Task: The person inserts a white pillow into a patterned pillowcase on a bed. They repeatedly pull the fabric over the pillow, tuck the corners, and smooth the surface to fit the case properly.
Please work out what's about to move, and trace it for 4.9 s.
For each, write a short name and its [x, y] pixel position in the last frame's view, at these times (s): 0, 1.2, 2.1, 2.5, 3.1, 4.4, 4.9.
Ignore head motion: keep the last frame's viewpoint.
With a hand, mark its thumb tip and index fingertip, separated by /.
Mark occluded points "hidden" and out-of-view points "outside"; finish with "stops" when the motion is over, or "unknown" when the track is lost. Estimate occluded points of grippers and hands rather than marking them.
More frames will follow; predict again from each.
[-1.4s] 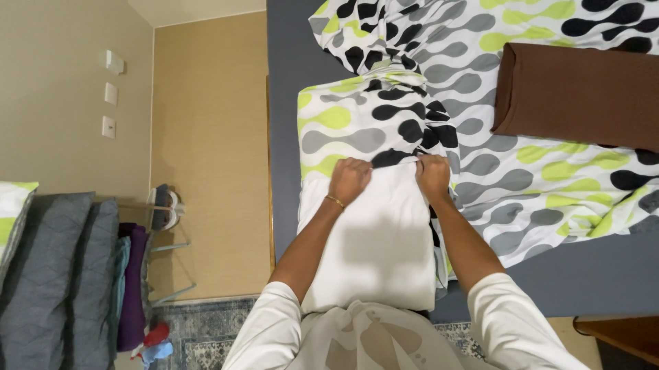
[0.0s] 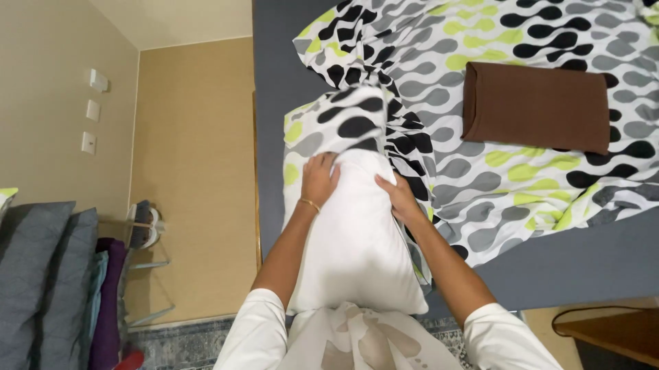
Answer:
white pillow: [358, 234] [352, 235] [358, 246] [354, 247] [340, 239] [363, 252] [363, 257]
patterned pillowcase: [338, 125] [353, 115] [359, 123] [356, 131] [336, 125] [340, 152] [339, 150]
left hand: [338, 166]/[336, 155] [339, 163]/[341, 159] [341, 186]/[348, 182] [335, 199]/[340, 196] [301, 181]/[294, 182] [321, 199]/[323, 197] [320, 207]/[323, 207]
right hand: [375, 176]/[377, 172] [384, 158]/[379, 156] [386, 170]/[383, 168] [387, 174]/[384, 172] [377, 199]/[397, 197] [380, 179]/[381, 174] [386, 194]/[382, 195]

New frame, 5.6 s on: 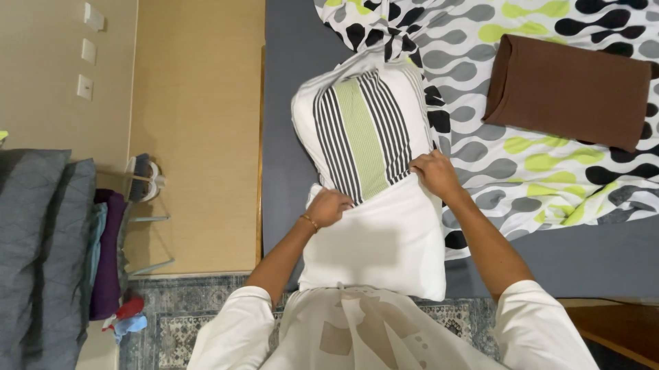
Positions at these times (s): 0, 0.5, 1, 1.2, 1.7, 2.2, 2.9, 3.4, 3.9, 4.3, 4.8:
white pillow: [375, 245] [372, 239] [378, 210] [378, 205] [368, 206] [379, 220] [376, 231] [376, 234] [372, 235] [368, 239] [362, 217]
patterned pillowcase: [362, 132] [360, 130] [351, 97] [358, 55] [356, 61] [369, 83] [373, 93] [371, 99] [366, 102] [360, 110] [340, 98]
left hand: [349, 206]/[352, 206] [341, 206]/[344, 207] [332, 175]/[324, 176] [335, 174]/[339, 181] [321, 125]/[322, 118] [356, 157]/[360, 154] [353, 176]/[354, 175] [354, 182]/[355, 182] [348, 177]/[354, 180] [345, 168]/[348, 169] [344, 189]/[312, 177]
right hand: [413, 169]/[411, 169] [422, 175]/[423, 169] [408, 164]/[411, 158] [381, 146]/[386, 138] [361, 140]/[359, 144] [401, 130]/[399, 125] [406, 147]/[403, 147] [406, 161]/[405, 159] [403, 180]/[399, 178] [391, 208]/[387, 207] [393, 176]/[399, 182]

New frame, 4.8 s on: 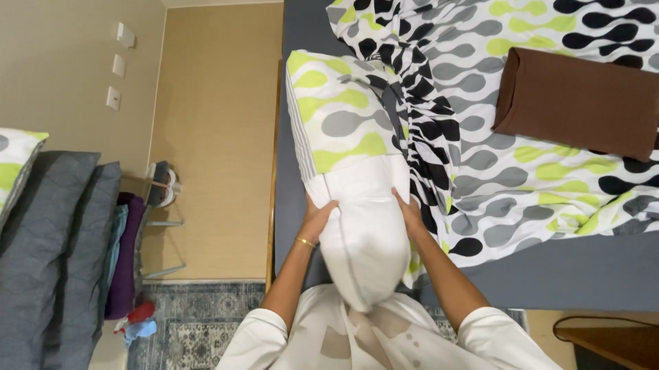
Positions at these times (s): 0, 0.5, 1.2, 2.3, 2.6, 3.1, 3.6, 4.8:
white pillow: [362, 226] [361, 222] [363, 223] [359, 240] [354, 242] [356, 233] [378, 217] [373, 233]
patterned pillowcase: [342, 113] [370, 114] [362, 118] [363, 136] [361, 138] [359, 132] [385, 75] [381, 112]
left hand: [344, 196]/[314, 186] [314, 198]/[315, 195] [334, 170]/[337, 167] [332, 202]/[340, 202] [345, 200]/[346, 187] [377, 183]/[380, 179] [341, 145]/[341, 141] [355, 164]/[360, 162]
right hand: [392, 187]/[398, 193] [390, 203]/[401, 214] [409, 168]/[406, 164] [409, 192]/[406, 190] [394, 204]/[392, 202] [389, 200]/[399, 201] [354, 160]/[354, 154] [406, 182]/[401, 180]

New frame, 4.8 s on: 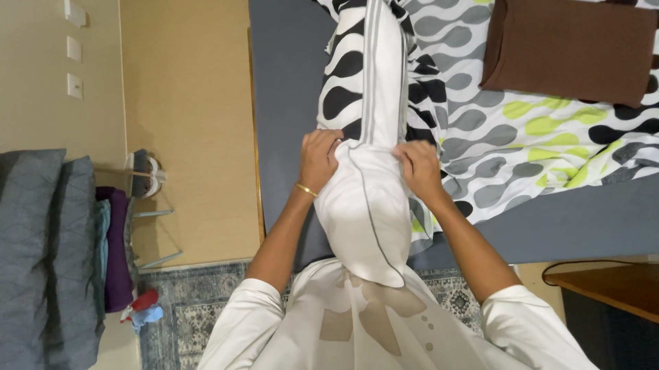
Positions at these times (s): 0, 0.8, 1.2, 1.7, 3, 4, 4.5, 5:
white pillow: [366, 211] [371, 221] [362, 218] [359, 208] [362, 208] [358, 220] [360, 226] [361, 216]
patterned pillowcase: [366, 74] [366, 88] [348, 84] [349, 78] [349, 85] [347, 101] [349, 108] [350, 99]
left hand: [340, 138]/[346, 135] [345, 173]/[350, 170] [368, 168]/[364, 148] [353, 152]/[353, 149] [317, 155]/[318, 151] [320, 173]/[323, 174] [335, 179]/[337, 181] [348, 185]/[340, 163]
right hand: [398, 152]/[393, 150] [398, 153]/[396, 153] [384, 162]/[382, 160] [391, 144]/[388, 140] [413, 142]/[406, 139] [390, 170]/[389, 171] [385, 182]/[382, 184] [402, 161]/[416, 167]

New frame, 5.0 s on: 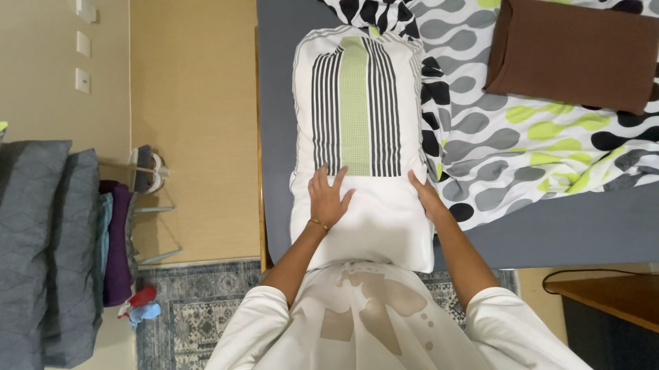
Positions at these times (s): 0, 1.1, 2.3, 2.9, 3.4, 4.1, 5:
white pillow: [364, 220] [368, 218] [371, 231] [372, 236] [354, 212] [355, 205] [355, 214]
patterned pillowcase: [356, 105] [352, 65] [352, 85] [345, 99] [315, 96] [337, 97] [342, 106]
left hand: [353, 188]/[345, 167] [334, 149]/[322, 130] [345, 163]/[349, 161] [346, 183]/[348, 180] [341, 189]/[292, 169] [315, 170]/[310, 153] [311, 172]/[316, 167]
right hand: [407, 167]/[419, 174] [370, 140]/[376, 126] [382, 185]/[385, 186] [385, 190]/[382, 187] [384, 165]/[392, 171] [381, 165]/[402, 161] [395, 174]/[394, 176]

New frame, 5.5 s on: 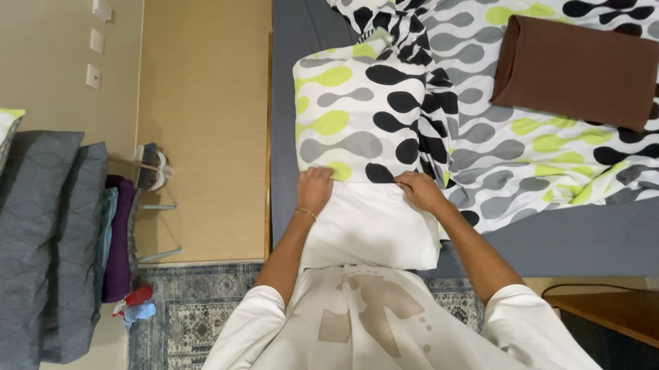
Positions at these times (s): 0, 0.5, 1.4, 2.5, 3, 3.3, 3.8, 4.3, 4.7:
white pillow: [369, 226] [370, 227] [365, 227] [368, 228] [371, 238] [368, 235] [374, 212] [365, 229] [364, 226]
patterned pillowcase: [358, 117] [359, 117] [356, 119] [358, 121] [360, 124] [358, 128] [356, 107] [356, 87] [346, 87]
left hand: [330, 178]/[333, 171] [343, 188]/[350, 185] [334, 182]/[345, 184] [349, 187]/[348, 178] [357, 208]/[360, 209] [344, 195]/[349, 194] [357, 184]/[342, 162] [341, 162]/[340, 147] [328, 160]/[328, 150]
right hand: [400, 184]/[395, 184] [395, 180]/[388, 179] [386, 184]/[385, 177] [389, 180]/[386, 178] [394, 190]/[391, 189] [388, 200]/[385, 201] [406, 175]/[408, 175] [356, 185]/[354, 175] [373, 161]/[379, 143]

